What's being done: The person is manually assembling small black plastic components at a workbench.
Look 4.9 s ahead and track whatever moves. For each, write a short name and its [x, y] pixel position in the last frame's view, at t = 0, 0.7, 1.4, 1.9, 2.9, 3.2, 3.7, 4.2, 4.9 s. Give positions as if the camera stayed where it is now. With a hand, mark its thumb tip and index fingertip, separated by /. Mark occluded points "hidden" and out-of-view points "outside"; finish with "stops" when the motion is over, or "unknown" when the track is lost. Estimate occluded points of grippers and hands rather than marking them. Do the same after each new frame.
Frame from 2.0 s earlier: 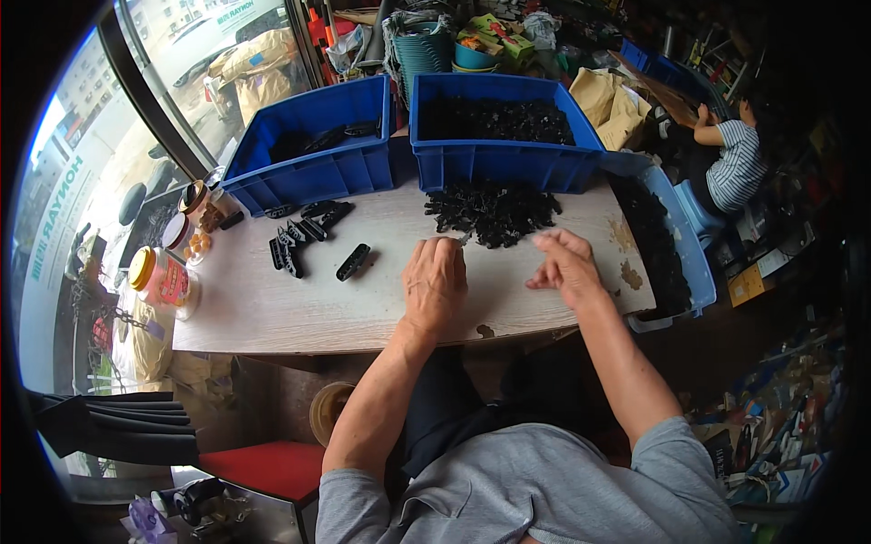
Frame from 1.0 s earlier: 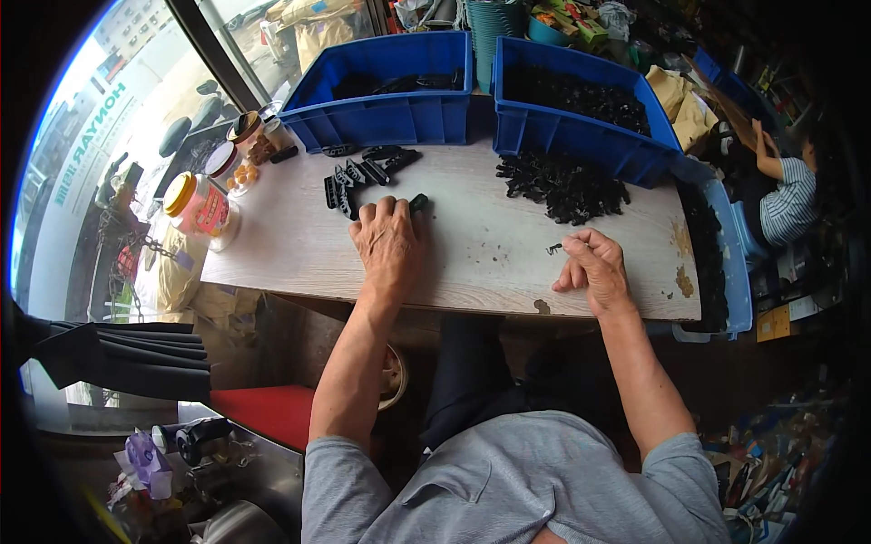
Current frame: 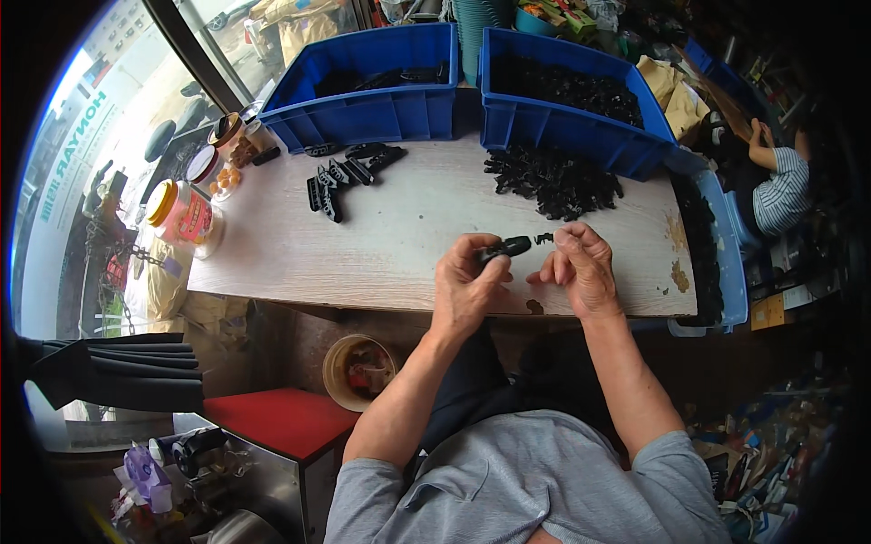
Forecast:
black oblong plastic housing: [505, 249] [525, 254] [533, 259] [627, 218] hidden hidden hidden hidden hidden
black oblong plastic housing: [331, 205] [331, 205] [331, 205] [331, 205] [331, 205] [331, 205] [341, 198] [393, 222] [431, 246]
left hand: [504, 255]/[499, 241] [534, 252]/[533, 250] [524, 250]/[526, 254] [499, 192]/[494, 183] [533, 252]/[535, 241] [504, 245]/[496, 228] [347, 204]/[339, 206] [376, 212]/[362, 210] [431, 260]/[419, 251]
right hand: [562, 234]/[556, 236] [548, 242]/[547, 243] [540, 244]/[552, 266] [646, 214]/[643, 238] [555, 234]/[551, 236] [553, 239]/[552, 247] [554, 235]/[553, 243] stops

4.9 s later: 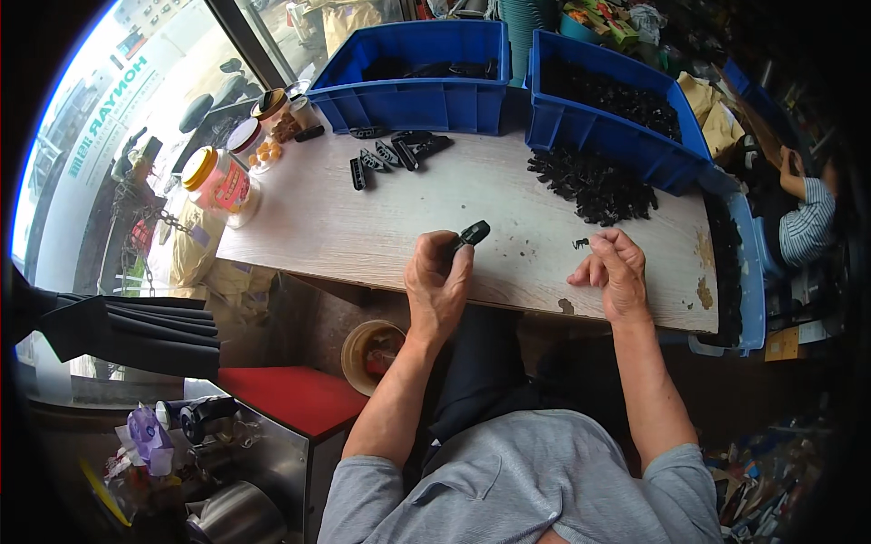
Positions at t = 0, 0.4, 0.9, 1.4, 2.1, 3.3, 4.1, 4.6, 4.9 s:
black oblong plastic housing: [471, 237] [551, 254] [555, 256] [560, 256] [578, 261] hidden hidden hidden hidden
left hand: [470, 250]/[459, 240] [552, 262]/[544, 249] [568, 263]/[562, 254] [555, 248]/[553, 255] [558, 256]/[561, 256] [584, 234]/[586, 240] [574, 237]/[575, 243] [371, 180]/[358, 172] [358, 177]/[351, 170]
right hand: [595, 239]/[592, 244] [588, 244]/[583, 243] [580, 247]/[578, 245] [574, 247]/[574, 255] [599, 248]/[600, 268] [602, 236]/[599, 238] [588, 243]/[587, 238] [599, 242]/[597, 246] [602, 241]/[601, 246]

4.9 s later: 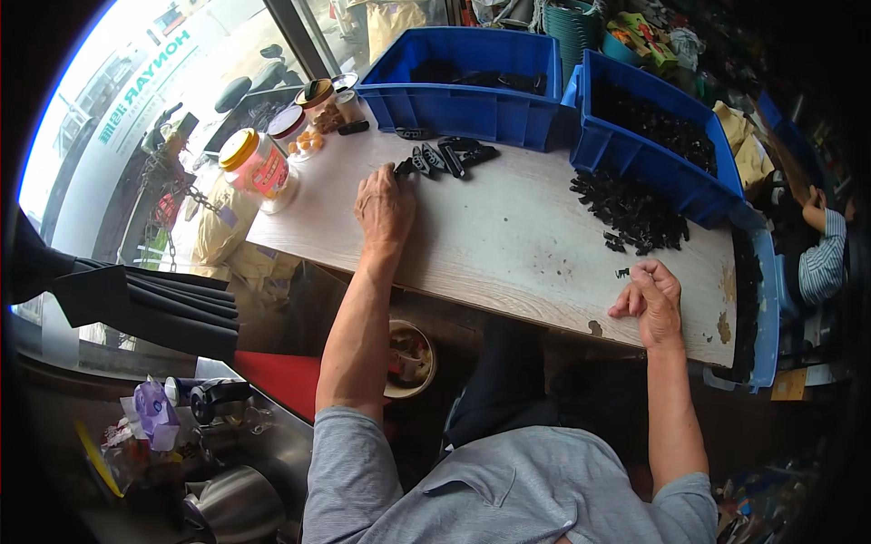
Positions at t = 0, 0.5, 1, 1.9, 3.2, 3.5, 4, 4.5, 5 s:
black oblong plastic housing: [403, 169] [416, 182] [415, 188] [598, 279] [603, 284] [690, 271] hidden hidden hidden
black oblong plastic housing: [352, 128] [352, 128] [352, 128] [352, 128] [352, 128] [352, 128] [352, 128] [352, 128] [366, 144]
left hand: [402, 177]/[396, 169] [403, 193]/[406, 177] [416, 193]/[408, 185] [605, 289]/[600, 276] [596, 277]/[597, 276] [594, 285]/[595, 282] [586, 287]/[589, 281] [357, 146]/[351, 122] [357, 133]/[351, 133]
right hand: [636, 267]/[634, 272] [640, 268]/[638, 275] [640, 269]/[638, 275] [625, 272]/[621, 269] [614, 276]/[618, 293] [704, 270]/[697, 295] [749, 244]/[738, 252] [713, 267]/[709, 274] [706, 265]/[707, 273]

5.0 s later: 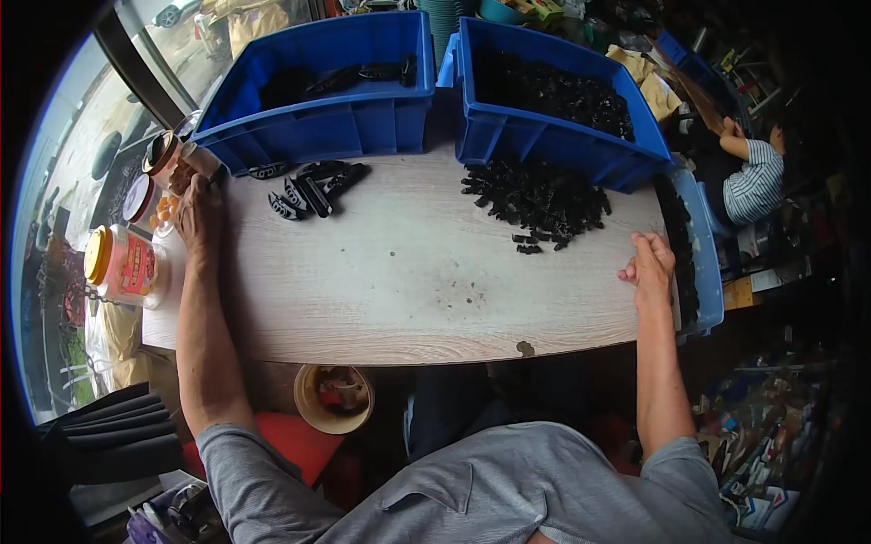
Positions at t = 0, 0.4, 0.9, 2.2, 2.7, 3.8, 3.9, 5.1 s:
black oblong plastic housing: [223, 201] [237, 215] [364, 266] [395, 274] [395, 274] [470, 290] [478, 294] [507, 311]
small black plastic clip: hidden hidden [526, 246] [529, 254] [532, 274] [518, 280] [517, 281] hidden
left hand: [215, 183]/[210, 183] [232, 226]/[233, 215] [346, 300]/[356, 277] [507, 303]/[497, 280] [524, 265]/[523, 269] [465, 300]/[459, 283] [480, 304]/[473, 286] [497, 303]/[497, 303]
right hand: [635, 234]/[636, 242] [617, 243]/[614, 249] [551, 253]/[551, 249] [538, 254]/[537, 258] [538, 276]/[535, 276] [536, 281]/[531, 280] [535, 284]/[530, 282] [516, 301]/[532, 318]

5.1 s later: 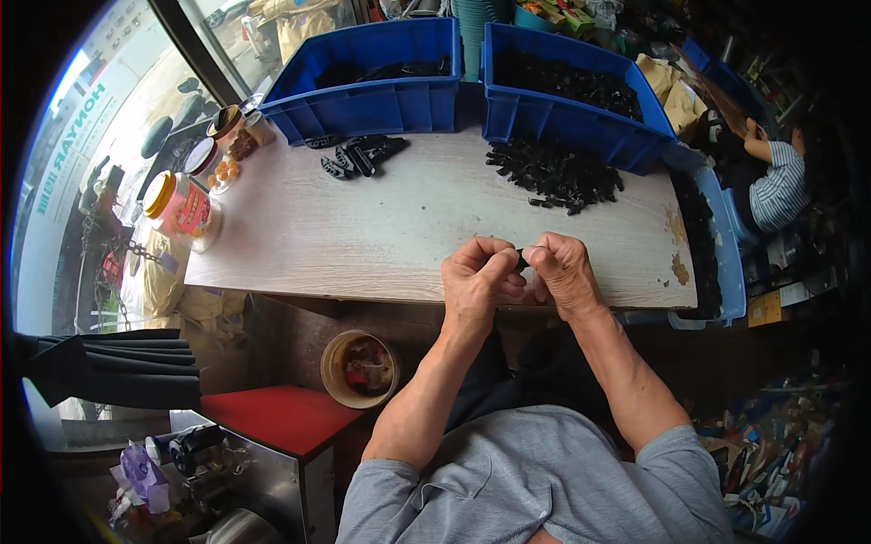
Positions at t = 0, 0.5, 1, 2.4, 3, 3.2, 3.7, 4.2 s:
black oblong plastic housing: [519, 258] [538, 256] hidden hidden hidden hidden hidden hidden
black oblong plastic housing: [391, 148] [391, 148] [391, 148] [391, 148] [395, 148] [422, 145] [542, 241] [542, 244]
left hand: [509, 250]/[510, 252] [524, 243]/[529, 247] [528, 210]/[533, 199] [540, 238]/[543, 229] [383, 161]/[375, 145] [418, 158]/[408, 151] [550, 249]/[543, 235] [549, 243]/[547, 240]
right hand: [526, 247]/[543, 269] [549, 245]/[561, 268] [718, 191]/[704, 202] [560, 231]/[556, 224] [567, 230]/[567, 231] [572, 227]/[570, 228] [567, 234]/[566, 231] [561, 239]/[562, 235]

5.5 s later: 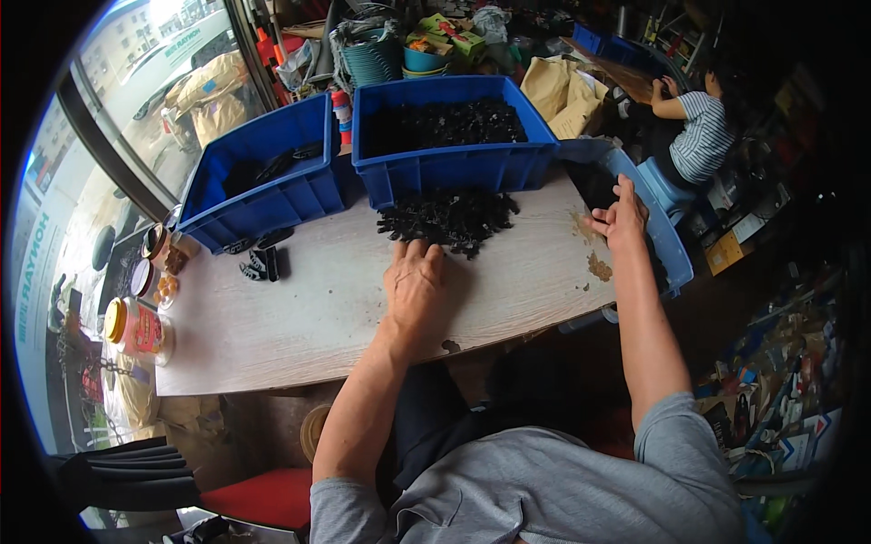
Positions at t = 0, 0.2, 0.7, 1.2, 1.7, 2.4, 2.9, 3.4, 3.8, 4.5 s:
black oblong plastic housing: [272, 264] [272, 264] [272, 264] [272, 264] [282, 260] [295, 256] [377, 289] [438, 295] [434, 297] [441, 305]
small black plastic clip: hidden hidden [465, 272] [452, 277] [458, 278] [462, 278] [456, 270] [450, 284] hidden hidden
left hand: [437, 266]/[438, 255] [431, 259]/[433, 254] [461, 276]/[466, 277] [444, 275]/[448, 276] [284, 268]/[272, 255] [295, 265]/[285, 262] [381, 298]/[373, 286] [450, 298]/[446, 287] [444, 295]/[446, 292] [434, 299]/[438, 300]
right hand: [615, 176]/[605, 191] [544, 212]/[542, 220] [470, 269]/[471, 273] [459, 274]/[458, 269] [467, 270]/[468, 272] [471, 268]/[473, 272] [468, 263]/[466, 265] [458, 278]/[457, 276] [453, 281]/[452, 278] [448, 291]/[465, 304]

